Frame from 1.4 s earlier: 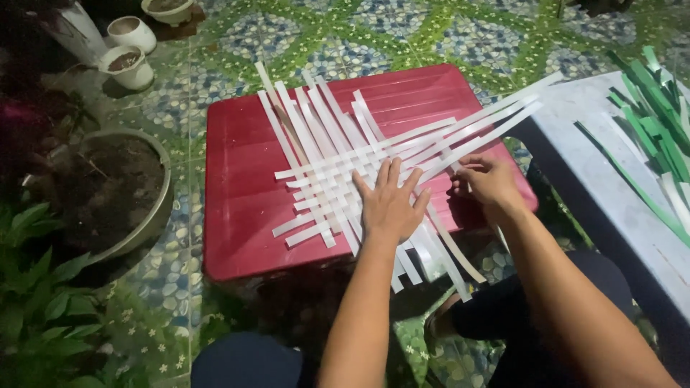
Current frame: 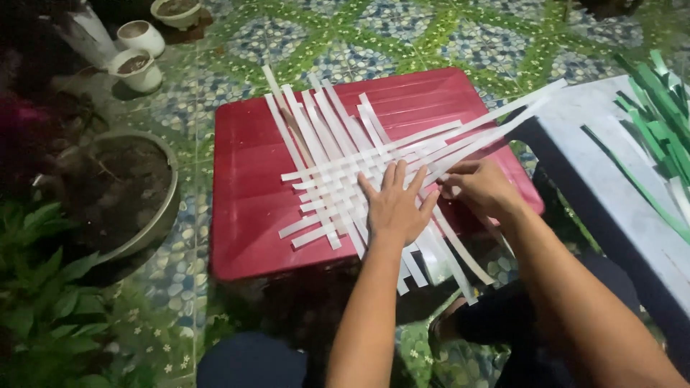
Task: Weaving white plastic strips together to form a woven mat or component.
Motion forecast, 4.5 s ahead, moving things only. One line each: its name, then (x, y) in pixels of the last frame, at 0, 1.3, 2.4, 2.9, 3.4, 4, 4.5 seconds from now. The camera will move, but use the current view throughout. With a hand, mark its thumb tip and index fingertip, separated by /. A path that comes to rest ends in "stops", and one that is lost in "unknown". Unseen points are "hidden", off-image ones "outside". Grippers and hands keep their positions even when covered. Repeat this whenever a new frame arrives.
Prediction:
white plastic strip: (503, 241) (497, 265) (460, 252) (460, 252) (460, 252) (437, 234) (437, 259)
long white plastic strip: (448, 135) (448, 135) (449, 139) (441, 139) (452, 127) (442, 117) (439, 123)
left hand: (437, 192)/(425, 169) (437, 194)/(429, 172) (436, 193)/(426, 167) (435, 191)/(425, 167) (433, 193)/(425, 177) (430, 192)/(418, 183) (429, 193)/(420, 183)
right hand: (444, 178)/(445, 170) (440, 203)/(439, 190) (529, 114)/(494, 100) (479, 114)/(534, 112) (441, 146)/(437, 135) (399, 157)/(405, 150) (400, 155)/(401, 142)

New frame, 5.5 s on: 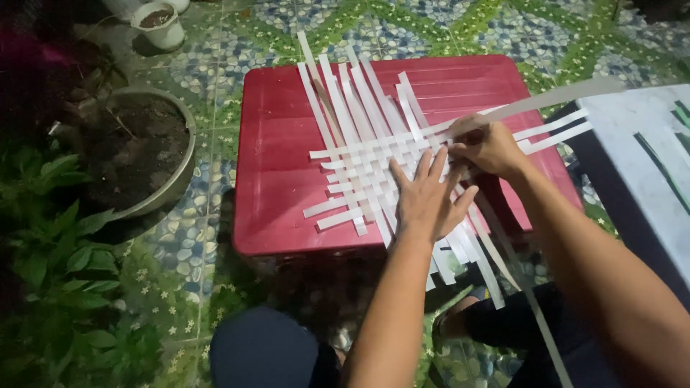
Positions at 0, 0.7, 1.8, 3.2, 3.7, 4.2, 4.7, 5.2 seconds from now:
white plastic strip: (513, 259) (478, 241) (456, 185) (481, 220) (470, 209) (466, 197) (450, 191) (441, 179)
long white plastic strip: (480, 121) (473, 119) (465, 124) (472, 126) stops
left hand: (473, 188)/(464, 171) (472, 186)/(463, 167) (475, 184)/(462, 156) (474, 183)/(467, 163) (470, 180)/(464, 164) (465, 177)/(459, 164) (389, 81)/(360, 42) (372, 151)/(349, 129)
right hand: (445, 151)/(447, 132) (459, 131)/(457, 105) (486, 140)/(494, 129) (474, 206)/(472, 190) (463, 190)/(467, 187) (460, 182)/(460, 168) (433, 157)/(432, 153) (430, 159)/(429, 146)

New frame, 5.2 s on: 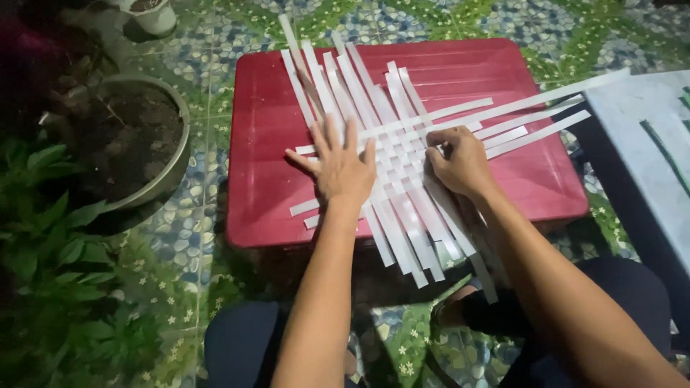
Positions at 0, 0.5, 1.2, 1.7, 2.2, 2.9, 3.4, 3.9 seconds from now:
left hand: (371, 142)/(347, 118) (368, 144)/(352, 121) (352, 153)/(334, 133) (350, 145)/(328, 134) (347, 147)/(334, 140) (348, 144)/(341, 143) (349, 147)/(341, 145) (382, 145)/(392, 107)
right hand: (431, 150)/(430, 136) (430, 153)/(427, 140) (384, 138)/(378, 123) (385, 143)/(378, 127) (392, 142)/(381, 128) (394, 142)/(383, 131) (396, 138)/(382, 132) (389, 138)/(388, 135)

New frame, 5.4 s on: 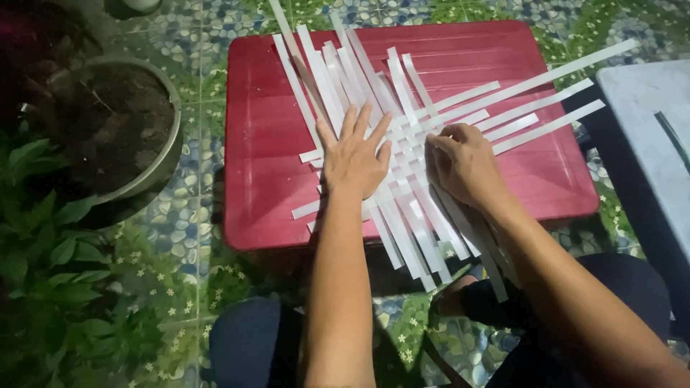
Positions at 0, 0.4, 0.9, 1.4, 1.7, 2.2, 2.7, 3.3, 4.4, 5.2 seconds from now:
right hand: (437, 154)/(429, 144) (439, 166)/(431, 145) (443, 191)/(439, 162) (457, 204)/(449, 172) (477, 235)/(464, 200) (479, 240)/(465, 206) (477, 242)/(466, 207) (476, 244)/(467, 208) (474, 246)/(467, 208) (458, 151)/(461, 116)

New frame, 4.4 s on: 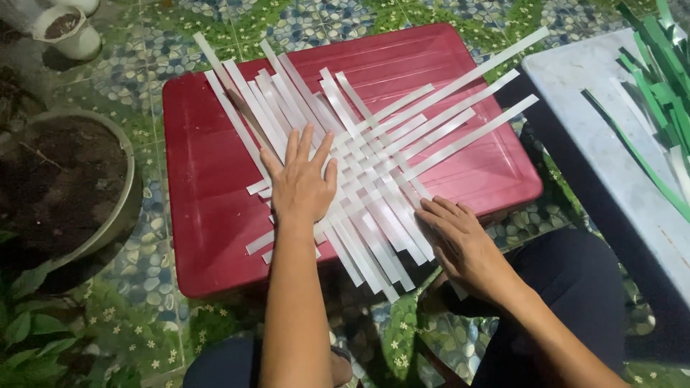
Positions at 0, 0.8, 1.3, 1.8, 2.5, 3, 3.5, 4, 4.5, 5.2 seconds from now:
white plastic strip: (408, 172) (408, 171) (403, 174) (397, 174) (396, 178) (399, 175) (394, 176) (392, 176) (398, 178) (399, 168)
right hand: (433, 249)/(418, 213) (401, 158)/(398, 124) (392, 151)/(390, 116) (386, 150)/(382, 120) (391, 165)/(379, 130) (389, 165)/(367, 159) (379, 174)/(366, 155) (384, 174)/(369, 155) (390, 180)/(376, 160) (416, 185)/(396, 172)

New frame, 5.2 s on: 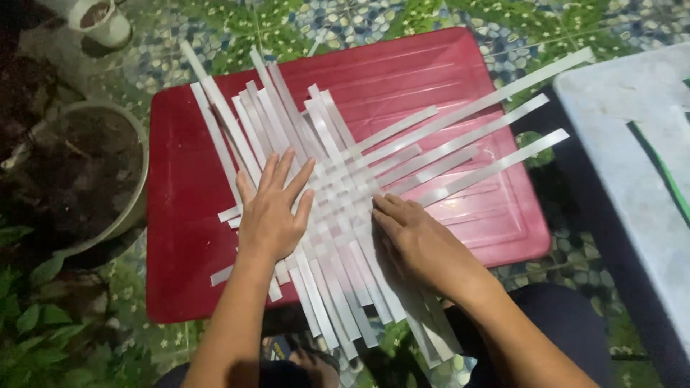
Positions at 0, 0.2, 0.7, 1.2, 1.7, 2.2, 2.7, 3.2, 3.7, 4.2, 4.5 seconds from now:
right hand: (391, 236)/(373, 215) (392, 232)/(373, 215) (397, 239)/(371, 219) (398, 240)/(372, 217) (400, 241)/(373, 218) (402, 249)/(370, 219) (410, 263)/(376, 219) (399, 245)/(382, 219) (397, 240)/(378, 212) (406, 185)/(400, 161) (421, 152)/(431, 116)

